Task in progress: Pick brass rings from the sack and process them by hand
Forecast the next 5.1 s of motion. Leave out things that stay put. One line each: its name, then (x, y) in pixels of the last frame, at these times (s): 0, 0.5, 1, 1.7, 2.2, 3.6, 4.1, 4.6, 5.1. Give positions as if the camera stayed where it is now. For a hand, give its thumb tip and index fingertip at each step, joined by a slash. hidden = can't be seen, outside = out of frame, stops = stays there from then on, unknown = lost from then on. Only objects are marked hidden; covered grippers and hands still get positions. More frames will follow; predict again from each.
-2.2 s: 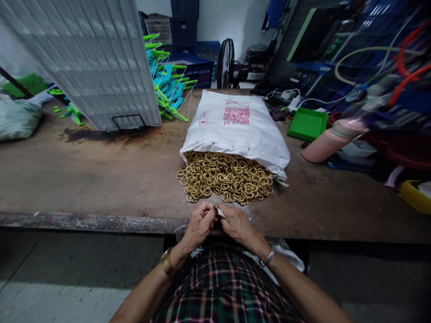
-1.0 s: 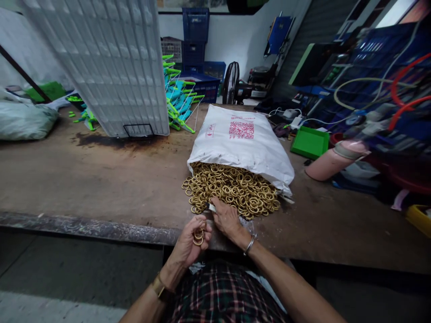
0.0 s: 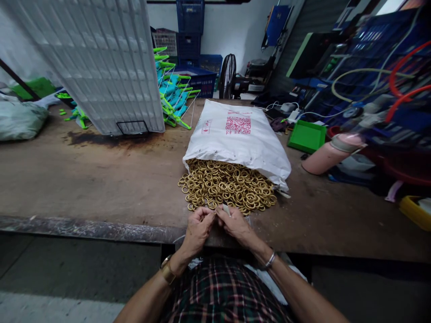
small white-handled trimming knife: (226, 209) (227, 209) (218, 218) (219, 213) (217, 205) (223, 212) (222, 212) (216, 222) (213, 219)
handful of brass rings: (207, 218) (212, 219) (212, 218) (216, 228) (196, 232) (205, 226) (205, 227) (207, 220) (204, 224)
left hand: (216, 212)/(214, 217) (215, 214)/(214, 223) (214, 214)/(210, 219) (214, 225)/(213, 233) (202, 218)/(203, 215) (210, 216)/(211, 223) (209, 218)/(209, 225) (207, 216)/(206, 224) (209, 224)/(205, 232)
right hand: (216, 208)/(219, 221) (218, 207)/(220, 219) (221, 223)/(215, 222) (222, 217)/(217, 215) (218, 207)/(216, 204) (212, 213)/(215, 219) (212, 213)/(213, 219) (215, 224)/(210, 227) (219, 225)/(212, 219)

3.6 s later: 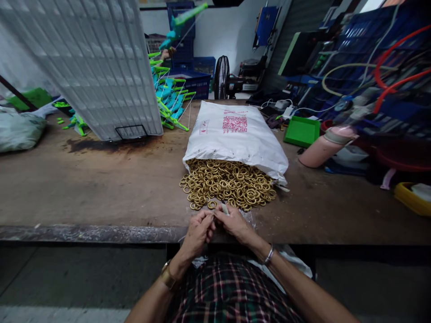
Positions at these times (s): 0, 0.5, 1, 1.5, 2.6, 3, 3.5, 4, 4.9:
small white-handled trimming knife: (225, 209) (225, 209) (219, 219) (216, 217) (229, 202) (231, 205) (226, 210) (228, 209) (230, 209)
handful of brass rings: (209, 223) (209, 224) (210, 217) (208, 221) (201, 231) (205, 222) (207, 219) (211, 224) (219, 216)
left hand: (213, 213)/(214, 220) (212, 215)/(212, 222) (210, 213)/(209, 221) (212, 220)/(209, 229) (207, 211)/(205, 213) (216, 216)/(219, 214) (216, 215)/(218, 219) stops
right hand: (214, 211)/(218, 217) (214, 210)/(216, 216) (219, 222)/(214, 225) (223, 222)/(215, 217) (222, 207)/(222, 208) (221, 213)/(222, 210) (217, 211)/(220, 218) (220, 210)/(220, 217) (225, 208)/(221, 211)

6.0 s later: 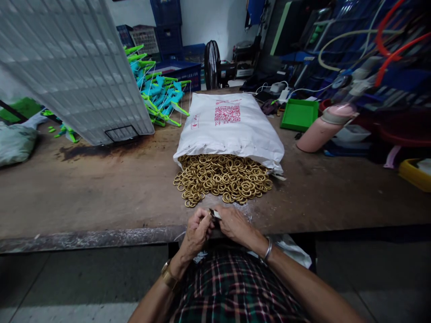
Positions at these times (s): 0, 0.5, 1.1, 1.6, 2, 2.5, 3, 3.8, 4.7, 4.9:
small white-handled trimming knife: (216, 214) (221, 208) (227, 213) (226, 210) (226, 208) (228, 207) (228, 209) (228, 212) (218, 226) (216, 227)
handful of brass rings: (210, 214) (205, 233) (207, 237) (219, 225) (220, 220) hidden hidden hidden (209, 227) (209, 227)
left hand: (212, 215)/(211, 223) (208, 213)/(209, 220) (212, 215)/(211, 219) (219, 218)/(220, 226) (220, 210)/(221, 219) (220, 214)/(221, 218) (218, 219)/(220, 217) (216, 220)/(218, 222) (207, 226)/(208, 230) (207, 226)/(208, 229)
right hand: (223, 216)/(217, 216) (211, 209)/(215, 223) (219, 212)/(221, 218) stops

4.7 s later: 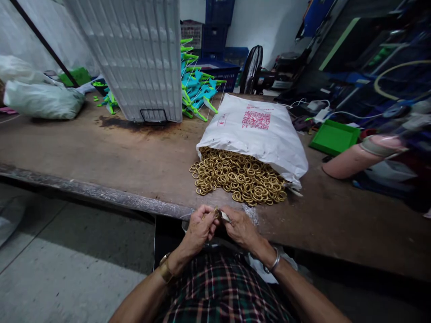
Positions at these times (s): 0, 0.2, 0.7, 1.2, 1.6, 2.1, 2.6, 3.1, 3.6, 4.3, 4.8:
small white-handled trimming knife: (224, 216) (222, 217) (220, 216) (219, 216) (224, 208) (216, 187) (219, 188) (220, 193) (243, 192) (236, 205) (231, 206)
handful of brass rings: (217, 214) (216, 215) (214, 214) (213, 215) (217, 225) (202, 244) hidden hidden hidden hidden hidden
left hand: (217, 211)/(216, 216) (217, 211)/(216, 215) (216, 210)/(214, 214) (215, 210)/(213, 216) (220, 220)/(217, 228) (209, 234)/(208, 234) (218, 230)/(218, 226) (223, 238)/(226, 240) (220, 204)/(219, 204) (220, 212)/(227, 210) (222, 213)/(223, 217)
right hand: (226, 218)/(221, 221) (225, 221)/(219, 222) (225, 220)/(218, 220) (225, 219)/(218, 218) (228, 215)/(221, 211) (214, 189)/(214, 187) (219, 191)/(216, 191) (222, 195)/(219, 195) (234, 189)/(232, 193) (225, 208)/(225, 210) (223, 206)/(224, 211)

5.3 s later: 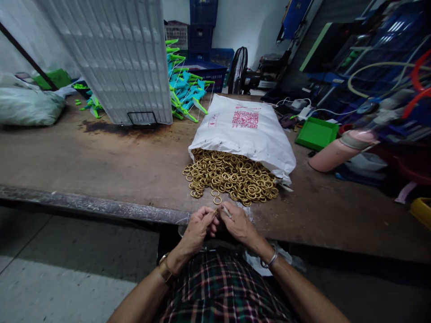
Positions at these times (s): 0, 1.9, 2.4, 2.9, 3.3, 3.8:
small white-handled trimming knife: (226, 211) hidden hidden (237, 202) (235, 203) (223, 212)
handful of brass rings: (217, 213) hidden hidden hidden (225, 209) (218, 210)

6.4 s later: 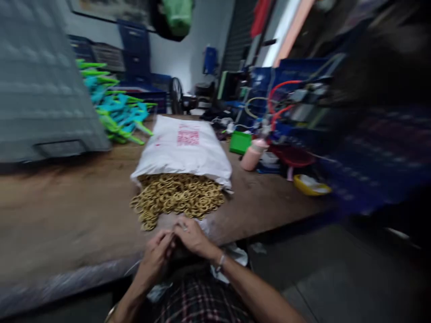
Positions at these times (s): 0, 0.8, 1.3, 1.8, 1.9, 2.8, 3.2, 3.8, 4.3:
small white-handled trimming knife: (183, 225) (177, 238) (176, 239) (179, 207) (178, 200) (177, 203) (178, 225) (176, 224) (175, 232)
handful of brass rings: hidden (169, 238) (169, 239) (155, 262) (152, 262) (154, 248) (162, 236) (161, 242) (164, 236)
left hand: (172, 234)/(172, 241) (169, 235)/(170, 241) (167, 237)/(168, 246) (159, 239)/(163, 248) (156, 238)/(161, 246) (156, 229)/(158, 233) (164, 228)/(163, 237) (165, 232)/(166, 239) (162, 233)/(164, 240)
right hand: (175, 228)/(176, 233) (181, 241)/(175, 243) (182, 242)/(174, 241) (183, 211)/(179, 208) (180, 203)/(179, 201) (179, 206)/(175, 205) (171, 227)/(172, 232) (167, 228)/(171, 236) (173, 233)/(172, 239)

